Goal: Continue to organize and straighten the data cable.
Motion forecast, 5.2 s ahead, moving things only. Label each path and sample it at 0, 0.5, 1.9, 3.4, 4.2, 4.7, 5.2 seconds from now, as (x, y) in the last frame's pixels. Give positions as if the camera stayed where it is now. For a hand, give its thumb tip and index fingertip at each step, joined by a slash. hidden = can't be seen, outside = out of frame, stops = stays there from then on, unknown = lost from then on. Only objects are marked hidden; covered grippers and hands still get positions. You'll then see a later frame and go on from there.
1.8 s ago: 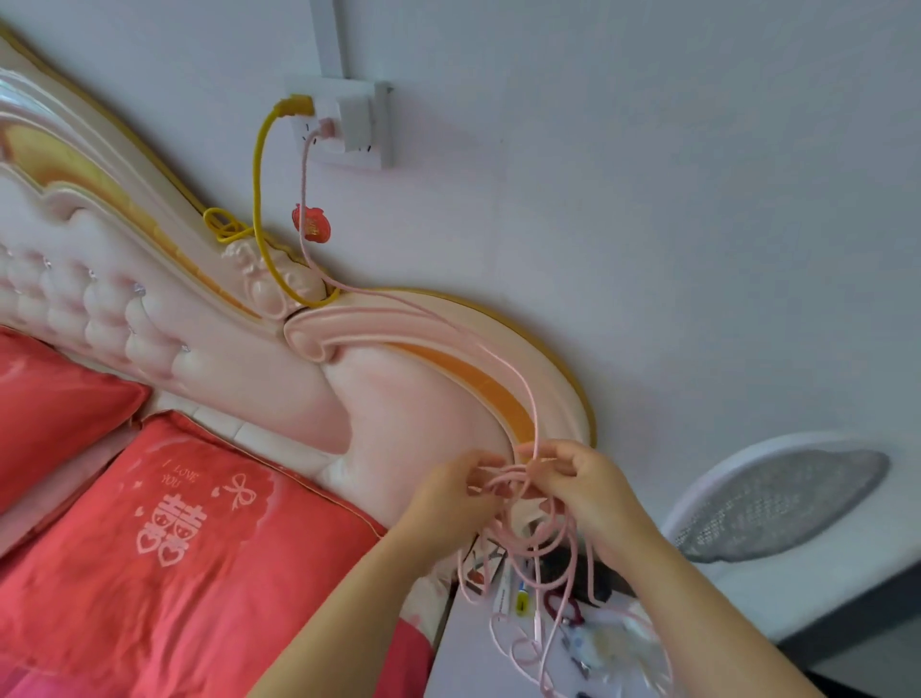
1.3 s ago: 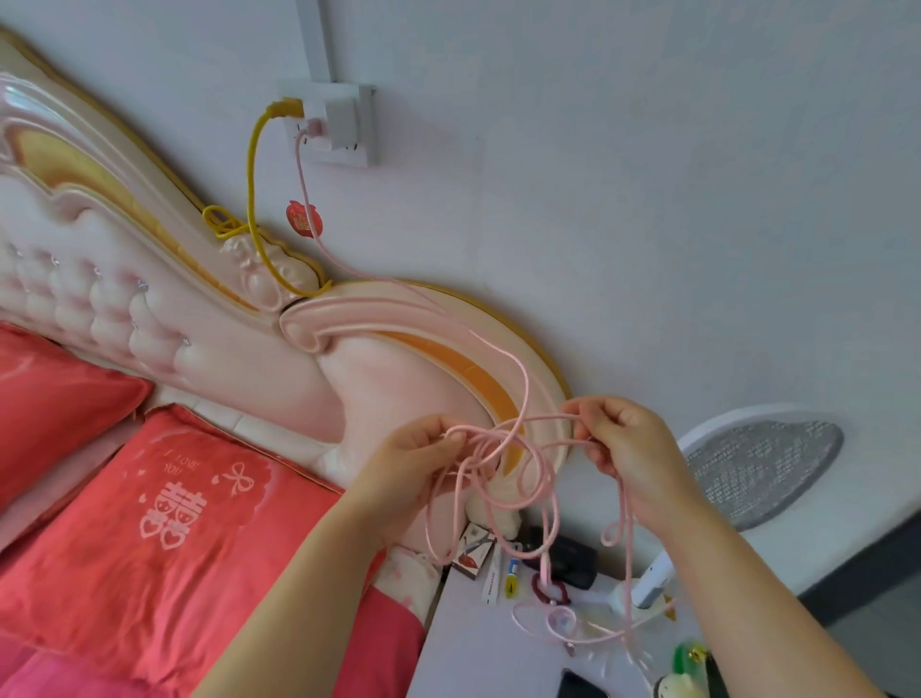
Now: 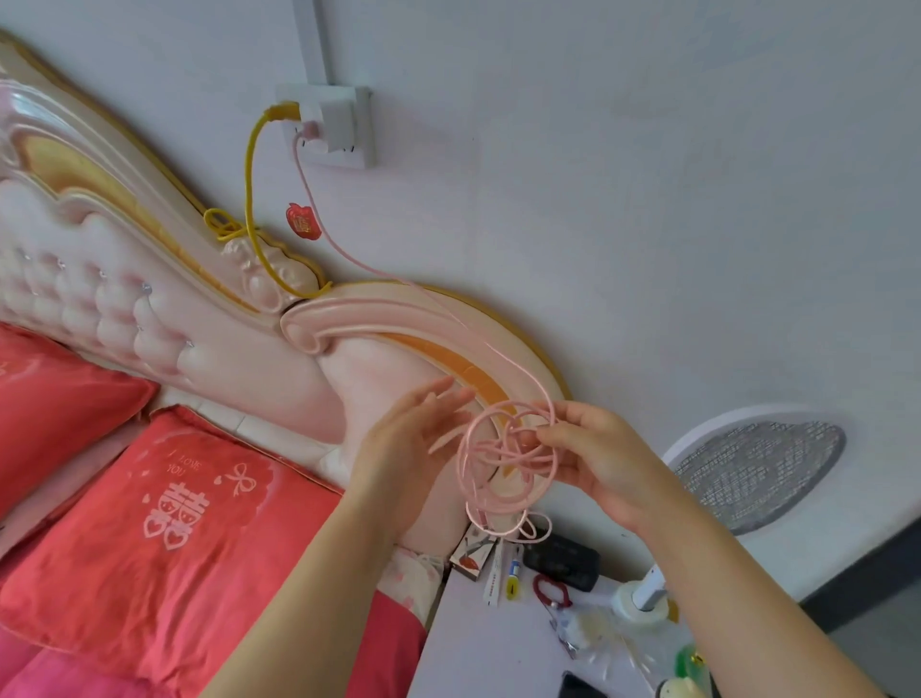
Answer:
pink data cable: (508, 458) (518, 439) (516, 419) (499, 449) (525, 418) (534, 408) (454, 429)
left hand: (455, 398)/(464, 379) (489, 448)/(495, 429) (499, 422)/(520, 436) (444, 400)/(466, 418) (385, 424)/(388, 427) (540, 422)/(545, 395) (435, 339)/(466, 341)
right hand: (530, 435)/(514, 415) (562, 439)/(556, 377) (527, 427)/(525, 432) (531, 446)/(530, 440) (651, 367)/(653, 368) (559, 364)/(561, 370) (542, 448)/(529, 449)

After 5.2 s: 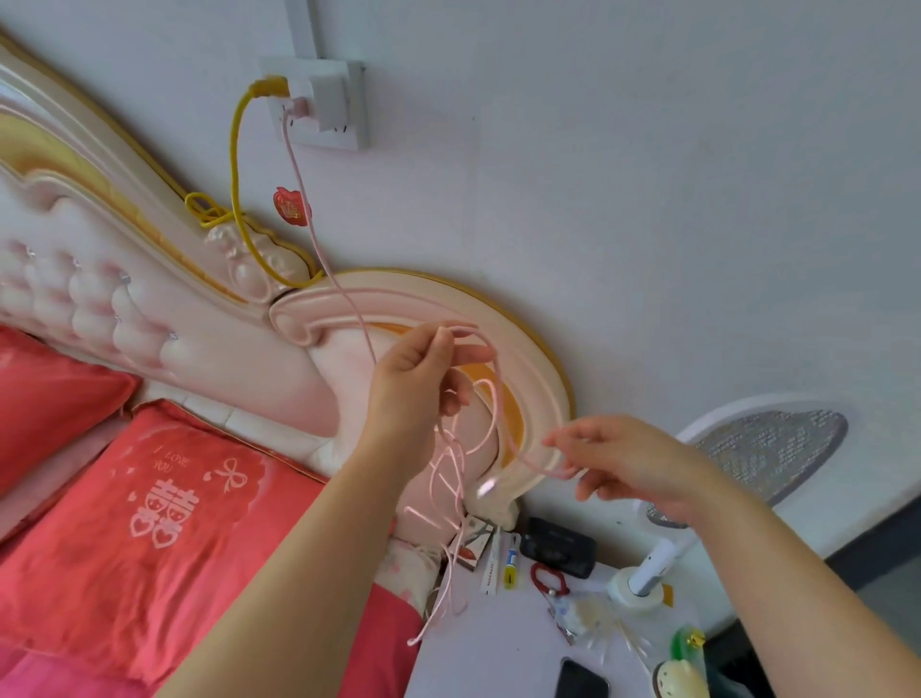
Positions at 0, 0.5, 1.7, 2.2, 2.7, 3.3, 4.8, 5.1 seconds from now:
pink data cable: (460, 425) (471, 415) (453, 437) (458, 429) (445, 434) (449, 415) (441, 449) (413, 449)
left hand: (441, 331)/(474, 332) (452, 288)/(483, 294) (449, 386)/(460, 396) (434, 384)/(448, 388) (447, 394)/(457, 399) (405, 416)/(417, 403) (399, 373)/(429, 378) (380, 395)/(404, 411)
right hand: (550, 442)/(537, 443) (446, 460)/(458, 428) (469, 419)/(452, 401) (542, 428)/(514, 386) (449, 404)/(443, 374) (638, 285)/(635, 246) (467, 465)/(471, 415) (560, 365)/(541, 374)

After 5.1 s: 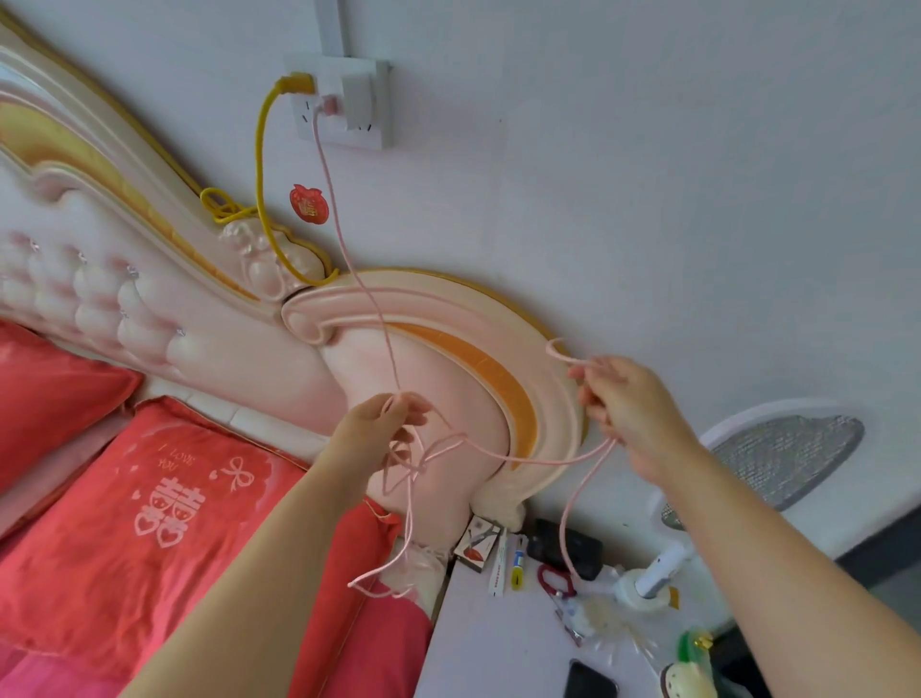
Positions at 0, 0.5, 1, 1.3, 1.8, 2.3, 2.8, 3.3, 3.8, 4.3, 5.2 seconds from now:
pink data cable: (439, 449) (464, 450) (453, 465) (452, 456) (461, 462) (427, 480) (466, 464) (495, 498) (413, 457) (404, 450) (448, 522)
left hand: (405, 395)/(430, 411) (430, 380)/(456, 388) (422, 369)/(448, 359) (432, 365)/(461, 352) (464, 427)/(481, 428) (427, 378)/(441, 385) (381, 412)/(378, 436) (510, 474)/(517, 455) (351, 446)/(368, 443) (340, 431)/(347, 434) (478, 567)/(480, 577)
right hand: (586, 368)/(568, 376) (545, 421)/(544, 417) (537, 411)/(525, 426) (498, 447)/(503, 446) (504, 401)/(481, 402) (447, 489)/(452, 455) (487, 457)/(485, 466) (531, 452)/(529, 452) (637, 427)/(634, 431) (591, 463)/(585, 469) (478, 498)/(470, 505)

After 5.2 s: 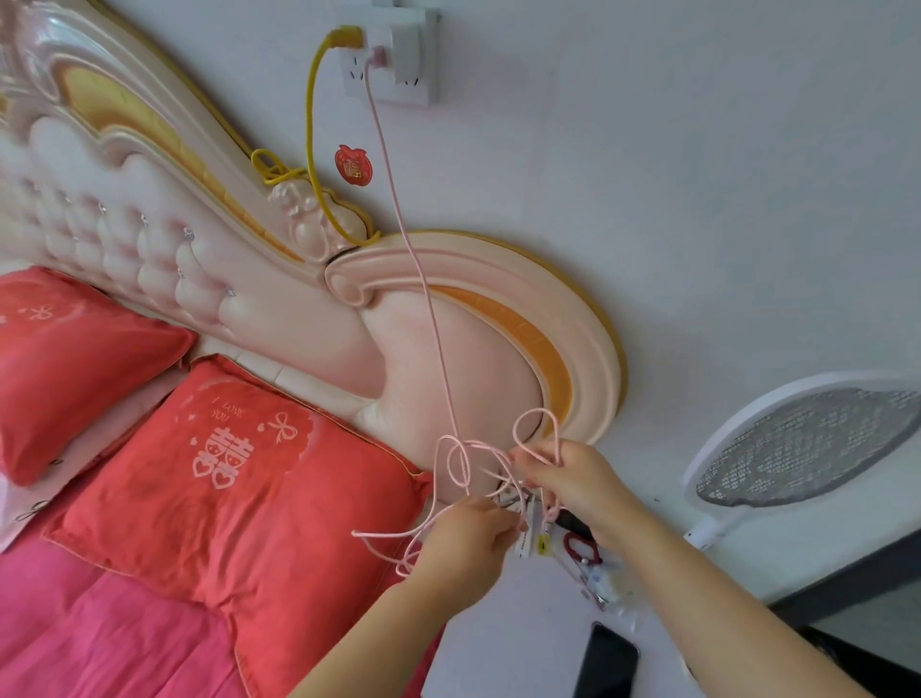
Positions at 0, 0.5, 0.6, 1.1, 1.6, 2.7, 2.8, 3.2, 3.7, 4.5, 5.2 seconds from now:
pink data cable: (482, 475) (500, 471) (510, 469) (515, 460) (475, 467) (529, 431) (529, 436) (543, 449) (502, 439) (486, 427) (506, 449)
left hand: (511, 519)/(511, 528) (496, 463)/(466, 389) (503, 462)/(493, 407) (442, 420)/(445, 409) (465, 377)/(488, 376) (435, 458)/(456, 440) (427, 467)/(446, 443) (564, 408)/(569, 365) (490, 355)/(506, 352) (477, 316)/(491, 302) (523, 410)/(533, 390)
right hand: (513, 452)/(505, 459) (531, 470)/(514, 459) (540, 465)/(525, 457) (586, 455)/(576, 448) (541, 479)/(551, 422) (621, 332)/(598, 355) (609, 324)/(596, 351) (577, 323)/(555, 327) (585, 341)/(568, 359) (515, 423)/(509, 417) (518, 399)/(503, 390)

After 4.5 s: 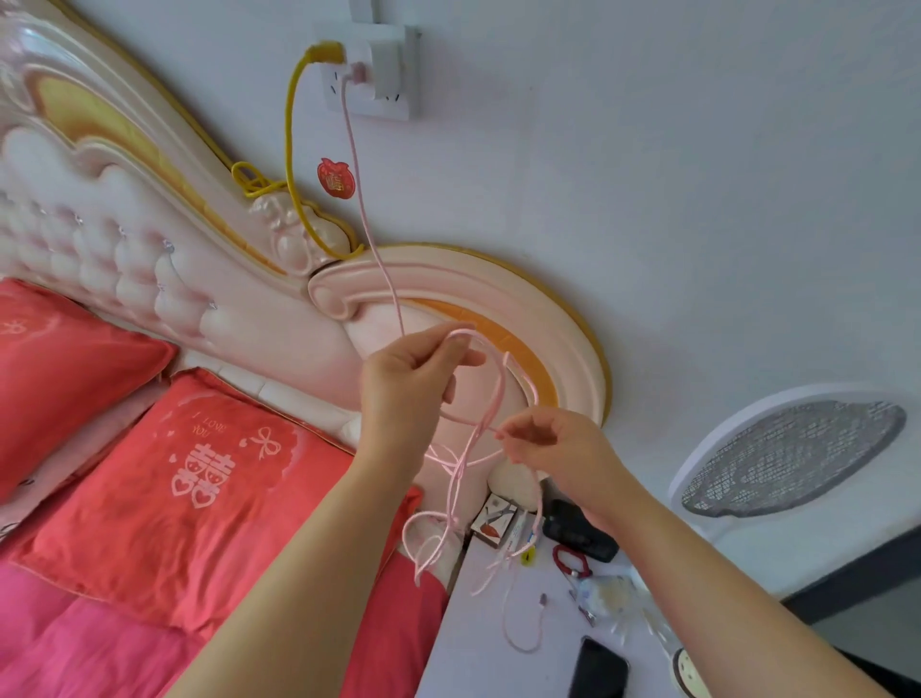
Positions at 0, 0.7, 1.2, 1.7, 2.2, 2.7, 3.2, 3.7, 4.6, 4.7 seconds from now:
pink data cable: (468, 446) (488, 468) (494, 457) (493, 499) (489, 469) (498, 422) (485, 388) (493, 427) (501, 420) (501, 420)
left hand: (457, 335)/(471, 320) (505, 428)/(515, 408) (486, 445)/(513, 426) (482, 420)/(497, 410) (465, 443)/(487, 461) (525, 375)/(548, 347) (489, 410)/(523, 429) (431, 364)/(440, 363) (469, 373)/(494, 380) (465, 370)/(481, 393)
right hand: (498, 441)/(492, 435) (500, 417)/(485, 408) (531, 384)/(533, 381) (496, 489)/(475, 489) (509, 413)/(454, 389) (548, 420)/(524, 401) (520, 379)/(498, 359) (595, 450)/(577, 448) (524, 380)/(502, 400) (519, 381)/(507, 407)

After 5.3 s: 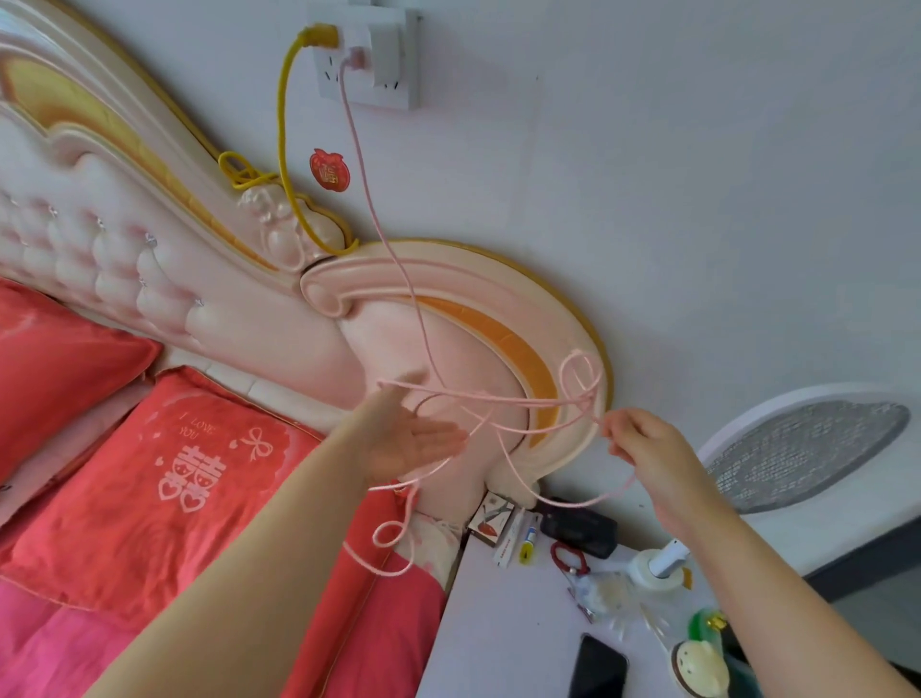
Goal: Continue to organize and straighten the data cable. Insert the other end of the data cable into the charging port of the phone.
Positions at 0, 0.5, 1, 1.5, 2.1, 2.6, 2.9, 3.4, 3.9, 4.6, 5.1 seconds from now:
pink data cable: (489, 417) (515, 423) (488, 428) (449, 458) (460, 450) (500, 493) (528, 548) (586, 607) (603, 600) (548, 550) (515, 628)
left hand: (439, 372)/(439, 421) (509, 385)/(499, 354) (493, 410)/(498, 422) (460, 342)/(468, 356) (495, 400)/(512, 394) (494, 475)/(515, 463) (543, 545)/(554, 518) (587, 584)/(608, 569) (631, 617)/(675, 620) (619, 611)/(638, 624) outside
right hand: (609, 415)/(596, 435) (530, 373)/(524, 413) (591, 345)/(592, 382) (666, 356)/(660, 378) (564, 375)/(545, 406) (554, 603)/(562, 630) (598, 449)/(581, 433) (697, 485)/(687, 488) (760, 521)/(755, 534) (710, 577)/(698, 573) outside

